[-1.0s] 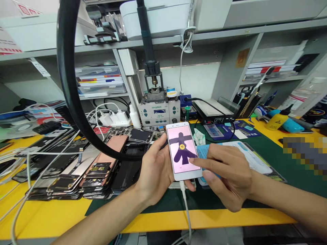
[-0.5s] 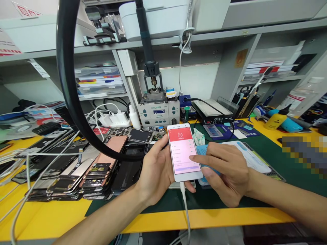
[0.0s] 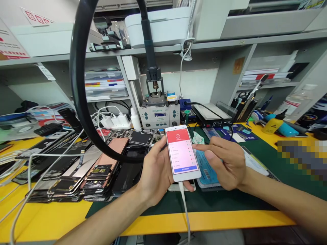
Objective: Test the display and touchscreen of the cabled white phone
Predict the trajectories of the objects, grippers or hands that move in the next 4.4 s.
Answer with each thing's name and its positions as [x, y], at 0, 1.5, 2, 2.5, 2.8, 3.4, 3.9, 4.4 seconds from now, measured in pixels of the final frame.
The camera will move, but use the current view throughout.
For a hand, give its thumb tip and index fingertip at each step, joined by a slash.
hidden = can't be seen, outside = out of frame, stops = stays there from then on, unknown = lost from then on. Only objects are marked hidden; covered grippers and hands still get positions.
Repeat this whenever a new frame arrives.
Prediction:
white smartphone with charging cable: [182, 152] [173, 146] [173, 125] [178, 138] [180, 142] [180, 143] [183, 147] [183, 149]
left hand: [167, 138]/[194, 143] [167, 133]/[181, 136] [168, 115]/[181, 120] [170, 126]/[188, 131] [170, 128]/[187, 134] [174, 130]/[190, 134] [175, 132]/[190, 135] [177, 134]/[191, 135]
right hand: [210, 155]/[195, 149] [224, 148]/[206, 156] [223, 139]/[208, 142] [204, 155]/[192, 142] [198, 158]/[186, 146] [202, 153]/[191, 143] [199, 153]/[188, 140] [196, 154]/[186, 138]

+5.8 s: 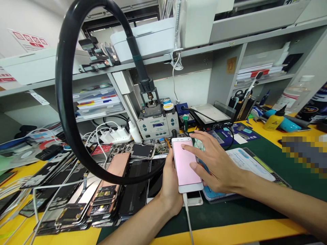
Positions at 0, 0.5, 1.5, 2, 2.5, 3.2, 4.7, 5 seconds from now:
left hand: [175, 148]/[192, 147] [174, 149]/[189, 146] [176, 148]/[191, 147] [174, 149]/[198, 154] [174, 149]/[197, 155] [175, 149]/[190, 147] [175, 149]/[198, 154] [175, 148]/[198, 155]
right hand: [193, 165]/[184, 147] [189, 166]/[180, 146] [199, 167]/[185, 161] [205, 158]/[191, 155] [203, 155]/[191, 147] [194, 163]/[184, 146] [206, 166]/[195, 161] [206, 165]/[194, 159]

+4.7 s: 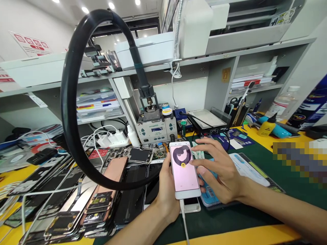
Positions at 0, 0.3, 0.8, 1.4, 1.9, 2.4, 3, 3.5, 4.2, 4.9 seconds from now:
left hand: [173, 154]/[196, 159] [173, 153]/[195, 160] [173, 153]/[192, 155] [170, 152]/[189, 153] stops
right hand: [203, 171]/[192, 166] [203, 170]/[191, 163] [203, 172]/[190, 165] [200, 176]/[186, 166] [200, 180]/[187, 172] [202, 182]/[189, 174] [199, 183]/[185, 173] [196, 191]/[182, 176] [193, 195]/[177, 179] [201, 182]/[186, 176]

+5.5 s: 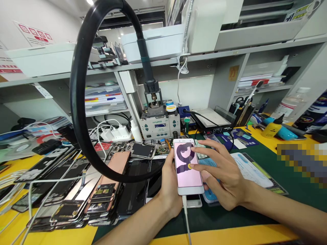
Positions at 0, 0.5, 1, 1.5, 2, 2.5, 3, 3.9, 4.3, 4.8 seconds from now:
right hand: [207, 175]/[195, 170] [210, 172]/[196, 167] [210, 173]/[197, 167] [211, 173]/[196, 166] [207, 175]/[193, 165] [205, 177]/[192, 163] [201, 174]/[189, 158] [205, 168]/[192, 154] [212, 169]/[198, 156] [218, 175]/[203, 167]

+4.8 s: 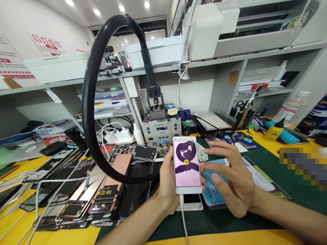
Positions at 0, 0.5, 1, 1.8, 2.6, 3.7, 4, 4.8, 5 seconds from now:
right hand: [218, 177]/[203, 169] [218, 177]/[204, 172] [208, 187]/[194, 177] [206, 191]/[190, 180] [207, 190]/[193, 183] [206, 192]/[193, 184] [204, 195]/[190, 185] stops

